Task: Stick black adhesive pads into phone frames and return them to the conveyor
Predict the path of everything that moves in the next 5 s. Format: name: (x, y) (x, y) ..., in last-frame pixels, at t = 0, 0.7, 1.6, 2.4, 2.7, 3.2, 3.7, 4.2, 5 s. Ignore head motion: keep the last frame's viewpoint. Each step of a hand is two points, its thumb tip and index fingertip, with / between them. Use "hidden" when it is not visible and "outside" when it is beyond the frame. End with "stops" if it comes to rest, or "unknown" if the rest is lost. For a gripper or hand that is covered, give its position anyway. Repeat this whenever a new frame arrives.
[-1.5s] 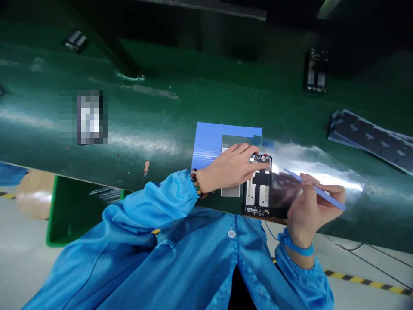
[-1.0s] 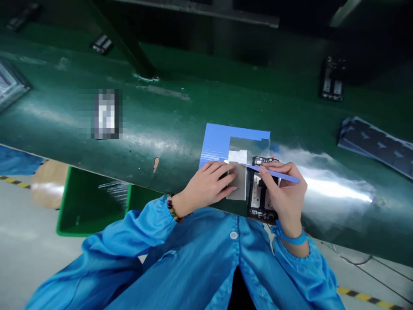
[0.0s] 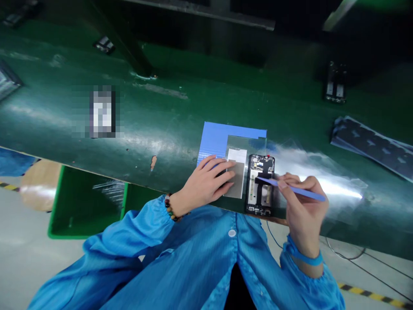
blue tweezers: (294, 189) (288, 222) (323, 204) (327, 205) (329, 203) (319, 179) (255, 178) (234, 174) (294, 172)
black phone frame: (261, 185) (260, 181) (274, 63) (263, 62) stops
black phone frame: (103, 114) (103, 114) (103, 114) (117, 117) (124, 119) (257, 182) stops
left hand: (232, 186)/(235, 179) (246, 214)/(249, 212) (251, 77)/(253, 76) unknown
right hand: (278, 183)/(292, 191) (273, 215)/(285, 225) (316, 193)/(321, 201) (314, 193)/(320, 200) (320, 194)/(328, 200) (314, 171)/(317, 175) (244, 174)/(254, 179) (225, 172)/(234, 176) (282, 164)/(294, 173)

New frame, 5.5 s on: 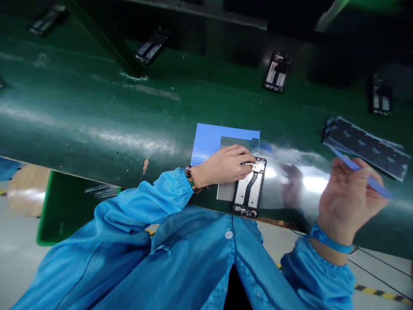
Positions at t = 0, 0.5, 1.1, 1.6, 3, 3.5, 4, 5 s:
blue tweezers: (358, 171) (384, 147) (386, 162) (330, 195) (289, 193) (283, 191) (282, 190) (277, 171)
clear sheet of black pads: (368, 147) (352, 136) (365, 143) (312, 188) stops
black adhesive pad: hidden hidden hidden (282, 177) (257, 176) (254, 176) stops
left hand: (247, 171)/(249, 172) (252, 171)/(251, 169) (253, 167)/(253, 165) (271, 205)/(276, 186) (245, 170)/(250, 160) (245, 171)/(248, 162) (244, 171)/(253, 167) (226, 187)/(229, 182)
right hand: (362, 169)/(354, 166) (363, 146)/(374, 142) (357, 161)/(358, 159) (328, 194)/(330, 181) (276, 179)/(286, 193) (271, 178)/(280, 191) (270, 177)/(279, 189) (275, 168)/(272, 169)

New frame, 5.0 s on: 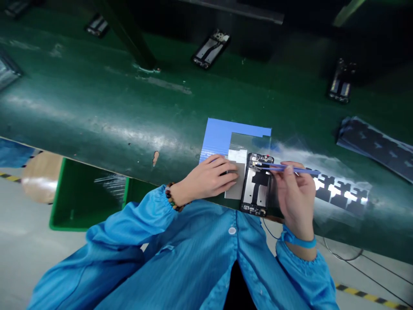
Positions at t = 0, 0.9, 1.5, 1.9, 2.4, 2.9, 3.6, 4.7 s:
blue tweezers: (289, 169) (267, 166) (285, 182) (268, 168) (292, 208) (282, 223) (334, 208) (331, 207)
black phone frame: (257, 184) (257, 184) (257, 184) (257, 184) (257, 184) (257, 184) (257, 187) (326, 76)
black adhesive pad: (261, 176) (261, 176) (261, 176) (261, 176) (261, 176) (261, 176) (262, 175) (314, 73)
left hand: (234, 182)/(238, 177) (237, 186)/(235, 172) (235, 184)/(234, 173) (235, 184)/(234, 172) (238, 197)/(239, 187) (241, 211)/(242, 210) (243, 214)/(243, 213) (297, 91)/(305, 93)
right hand: (287, 166)/(283, 166) (255, 161)/(264, 167) (269, 175)/(280, 183) (255, 163)/(264, 168) (275, 197)/(287, 207) (268, 213)/(277, 223) (323, 193)/(333, 206) (325, 195)/(326, 204)

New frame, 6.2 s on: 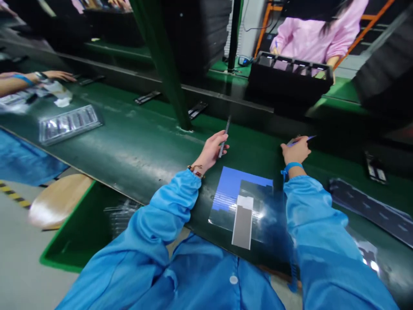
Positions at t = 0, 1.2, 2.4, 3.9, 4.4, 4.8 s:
blue tweezers: (307, 139) (327, 143) (247, 216) (303, 211) (299, 210) (298, 209)
black phone frame: (292, 142) (330, 154) stops
black phone frame: (225, 138) (239, 157) (266, 223) stops
left hand: (229, 135)/(226, 133) (246, 145)/(242, 145) (252, 191)/(249, 190) (253, 194)/(256, 195) (266, 207)/(270, 200) (265, 208)/(267, 205)
right hand: (282, 147)/(295, 140) (312, 146)/(315, 143) (233, 213)/(242, 217) (284, 204)/(300, 211) (282, 203)/(294, 210) (280, 203)/(291, 209)

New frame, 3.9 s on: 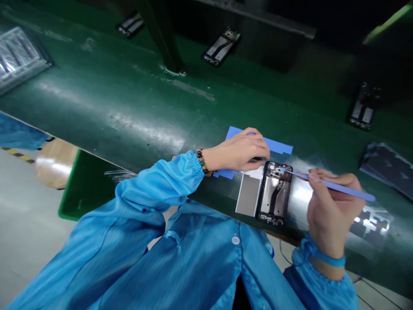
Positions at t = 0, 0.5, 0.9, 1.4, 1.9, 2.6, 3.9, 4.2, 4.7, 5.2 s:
blue tweezers: (332, 186) (320, 181) (318, 180) (370, 219) (383, 233) (345, 214) (322, 196) (338, 207) (292, 193) (280, 192)
black adhesive pad: (327, 205) (327, 205) (327, 205) (327, 205) (326, 202) (297, 190) (282, 184) (281, 184) hidden hidden
left hand: (264, 162)/(266, 163) (277, 176)/(282, 169) (276, 177)/(278, 173) (270, 176)/(267, 175) (310, 227)/(312, 210) (274, 174)/(278, 165) (272, 177)/(282, 173) (273, 178)/(285, 171) (248, 196)/(250, 184) (245, 193)/(247, 183)
right hand: (307, 177)/(325, 185) (299, 173)/(312, 181) (297, 173)/(308, 179) (355, 207)/(369, 219) (364, 217)/(380, 231) (331, 200)/(342, 215) (313, 185)/(324, 197) (334, 201)/(338, 207) (280, 188)/(289, 193) (267, 187)/(277, 192)

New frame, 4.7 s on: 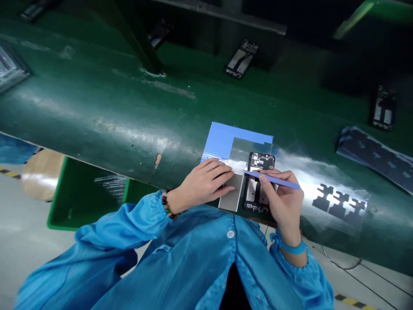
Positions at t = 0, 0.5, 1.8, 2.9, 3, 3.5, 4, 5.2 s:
blue tweezers: (272, 179) (261, 180) (346, 211) (351, 218) (350, 218) (345, 216) (337, 206) (231, 174)
black phone frame: (259, 183) (259, 183) (258, 198) (252, 47) (251, 57) stops
black phone frame: (241, 59) (241, 59) (241, 59) (241, 59) (317, 51) hidden (268, 191) (259, 185)
left hand: (233, 187)/(234, 175) (231, 184)/(232, 175) (243, 223)/(245, 222) (253, 79)/(251, 66) (272, 85)/(266, 60) (271, 98)/(261, 94) (273, 170)/(272, 157) (246, 154)/(247, 149)
right hand: (261, 176)/(271, 180) (250, 176)/(260, 180) (332, 199)/(349, 212) (338, 205)/(352, 217) (339, 204)/(351, 216) (330, 202)/(346, 213) (320, 195)/(337, 206) (217, 171)/(226, 176)

